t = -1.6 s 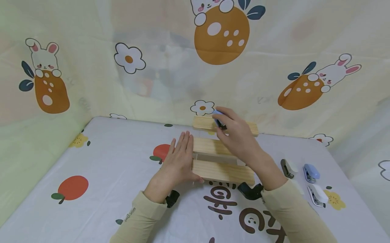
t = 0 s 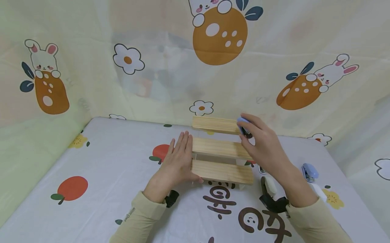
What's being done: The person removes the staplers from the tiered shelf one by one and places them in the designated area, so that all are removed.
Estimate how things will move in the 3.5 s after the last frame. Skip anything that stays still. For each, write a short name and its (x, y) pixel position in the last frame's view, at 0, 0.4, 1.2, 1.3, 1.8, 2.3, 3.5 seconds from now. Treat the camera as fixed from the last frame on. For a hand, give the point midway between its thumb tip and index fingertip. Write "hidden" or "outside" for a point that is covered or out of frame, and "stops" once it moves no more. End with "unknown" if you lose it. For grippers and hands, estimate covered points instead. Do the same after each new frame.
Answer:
light blue mini stapler: (244, 128) (250, 130) (267, 137) (269, 137) (279, 141) (290, 146) (321, 158)
right hand: (247, 131) (252, 133) (268, 140) (270, 140) (280, 144) (291, 148) (322, 159)

